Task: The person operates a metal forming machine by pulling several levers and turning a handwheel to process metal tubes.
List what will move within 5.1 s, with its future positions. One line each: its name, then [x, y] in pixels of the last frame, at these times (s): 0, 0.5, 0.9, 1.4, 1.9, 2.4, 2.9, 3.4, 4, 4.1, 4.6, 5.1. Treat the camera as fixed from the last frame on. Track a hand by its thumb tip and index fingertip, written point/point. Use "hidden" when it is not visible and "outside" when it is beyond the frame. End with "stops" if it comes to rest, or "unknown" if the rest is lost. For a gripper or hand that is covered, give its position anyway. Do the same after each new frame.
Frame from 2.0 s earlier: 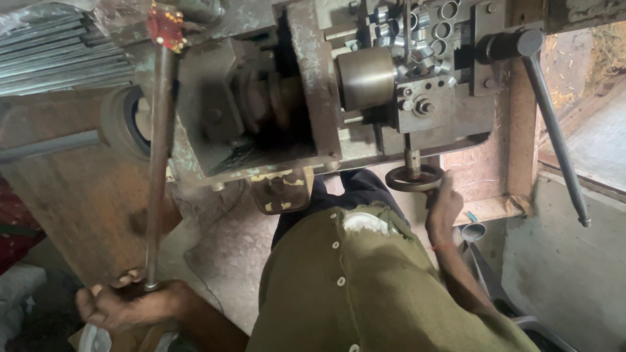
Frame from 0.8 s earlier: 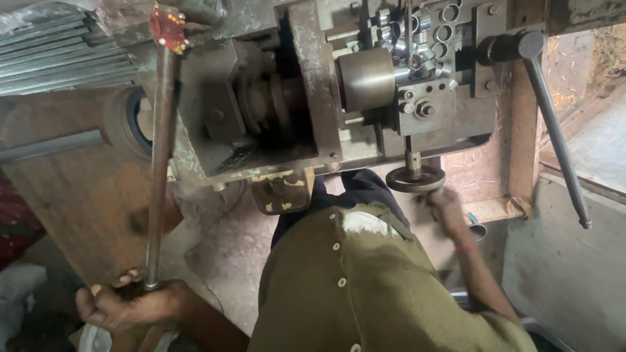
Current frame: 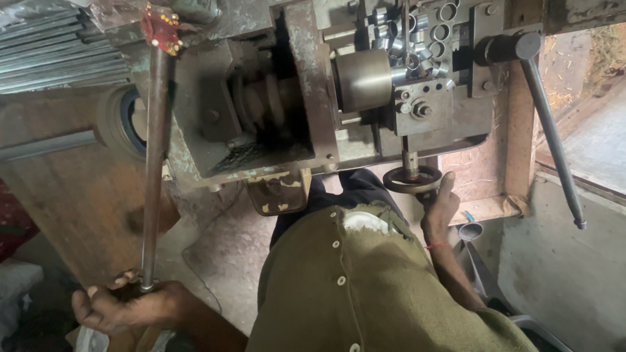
left hand: [114, 282]/[91, 284] [114, 281]/[89, 287] [121, 292]/[91, 278] [126, 280]/[99, 289] [112, 281]/[89, 288] [110, 284]/[91, 285] [113, 289]/[97, 283] [116, 283]/[92, 288] [116, 281]/[93, 286] [113, 283]/[93, 287] [114, 282]/[93, 286] [120, 282]/[97, 288]
right hand: [453, 175]/[426, 178] [413, 184]/[404, 189] [421, 191]/[416, 195] [392, 189]/[394, 186] [396, 193]/[396, 186] [454, 176]/[427, 183] [429, 180]/[419, 201] [407, 199]/[404, 204] [421, 195]/[415, 192] [423, 187]/[419, 181] [450, 177]/[425, 176] [455, 173]/[430, 190]

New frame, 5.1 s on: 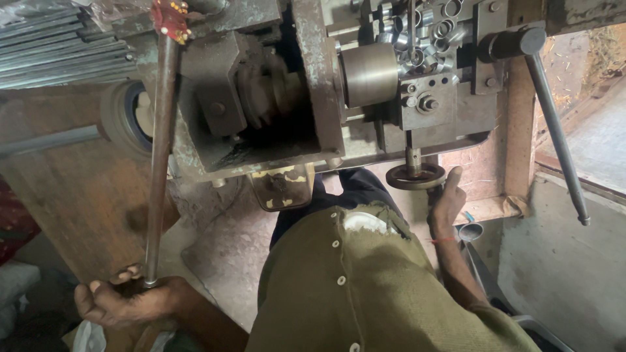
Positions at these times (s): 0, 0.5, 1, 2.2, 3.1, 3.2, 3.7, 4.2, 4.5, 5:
left hand: [118, 276]/[95, 282] [114, 276]/[93, 280] [124, 273]/[95, 282] [112, 280]/[94, 278] [124, 275]/[103, 286] [135, 273]/[104, 285] [111, 281]/[96, 279] [102, 290]/[93, 274] [114, 280]/[97, 278] [114, 279]/[96, 280]
right hand: [456, 170]/[430, 187] [424, 185]/[419, 187] [396, 181]/[398, 179] [460, 173]/[428, 183] [393, 187]/[397, 180] [401, 181]/[405, 175] [424, 186]/[417, 180] [448, 174]/[426, 170] [456, 174]/[428, 177] [403, 181]/[401, 184]

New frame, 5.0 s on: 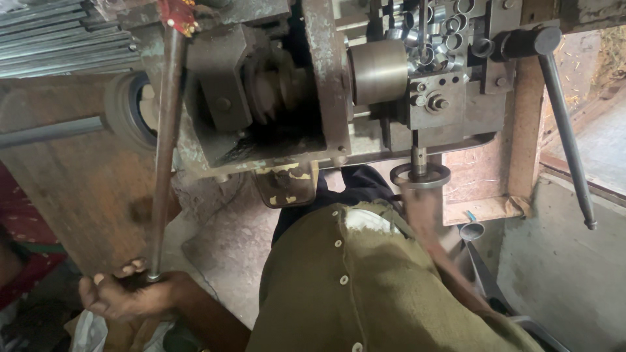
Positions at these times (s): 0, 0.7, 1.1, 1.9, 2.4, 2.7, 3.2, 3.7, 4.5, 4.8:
left hand: [113, 274]/[95, 275] [136, 268]/[102, 281] [116, 272]/[93, 279] [116, 271]/[95, 275] [118, 270]/[96, 276] [120, 271]/[98, 275] [136, 268]/[105, 278] [116, 271]/[90, 279] [113, 274]/[91, 271] [120, 267]/[95, 273]
right hand: [407, 178]/[404, 181] [410, 176]/[408, 172] [433, 185]/[427, 177] [467, 171]/[436, 178] [433, 176]/[421, 182] [419, 178]/[415, 179] [410, 181]/[407, 173] [404, 182]/[407, 172] [464, 169]/[433, 176] [436, 175]/[422, 180]

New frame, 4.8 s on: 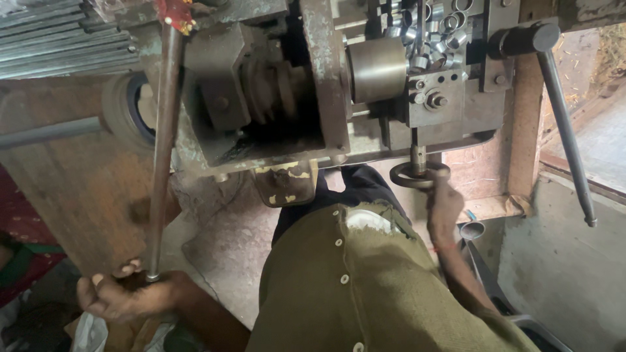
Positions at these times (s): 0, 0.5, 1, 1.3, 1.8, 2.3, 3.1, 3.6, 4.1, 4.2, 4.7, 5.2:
right hand: [436, 174]/[423, 179] [414, 191]/[408, 195] [394, 183]/[396, 182] [421, 177]/[420, 169] [456, 170]/[431, 166] [466, 166]/[440, 181] [398, 184]/[399, 181] [425, 188]/[417, 189] [445, 173]/[425, 174] [458, 169]/[432, 168] [462, 167]/[434, 182] [430, 178]/[426, 184]

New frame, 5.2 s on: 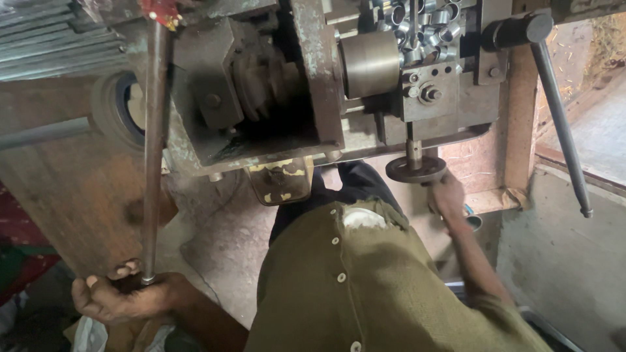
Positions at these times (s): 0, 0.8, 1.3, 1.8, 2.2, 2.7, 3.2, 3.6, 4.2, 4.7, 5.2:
left hand: [110, 272]/[86, 274] [107, 277]/[89, 274] [108, 271]/[85, 277] [109, 274]/[84, 275] [106, 272]/[86, 273] [130, 272]/[100, 283] [97, 278]/[95, 274] [97, 278]/[98, 271] [109, 272]/[89, 276] [107, 274]/[88, 274] [139, 267]/[106, 277]
right hand: [427, 174]/[422, 180] [423, 181]/[415, 177] [443, 166]/[422, 164] [462, 161]/[431, 174] [391, 172]/[393, 166] [409, 175]/[405, 170] [425, 172]/[419, 167] [438, 167]/[421, 165] [462, 161]/[432, 179] [415, 171]/[418, 172] [410, 176]/[408, 172]

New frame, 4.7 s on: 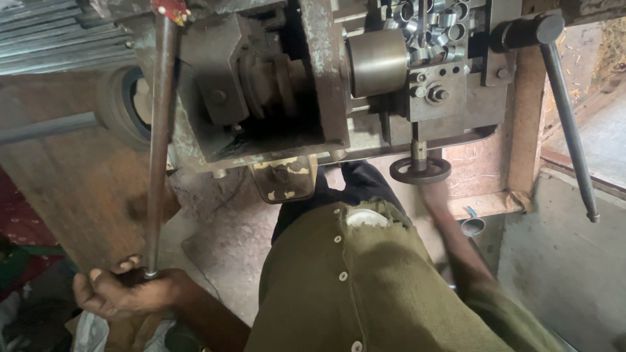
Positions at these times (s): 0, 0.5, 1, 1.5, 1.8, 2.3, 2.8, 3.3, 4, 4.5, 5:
left hand: [110, 269]/[92, 269] [142, 263]/[109, 273] [111, 266]/[89, 271] [113, 267]/[94, 269] [112, 273]/[93, 268] [116, 268]/[96, 270] [135, 265]/[105, 271] [114, 267]/[88, 275] [112, 269]/[93, 274] [107, 278]/[93, 269] [130, 264]/[100, 277]
right hand: [418, 171]/[421, 172] [413, 176]/[411, 172] [416, 177]/[411, 171] [462, 165]/[432, 161] [470, 164]/[436, 176] [408, 171]/[408, 172] [411, 178]/[407, 172] [421, 178]/[415, 172] [465, 167]/[434, 178] [388, 175]/[395, 175] [398, 182]/[395, 181]

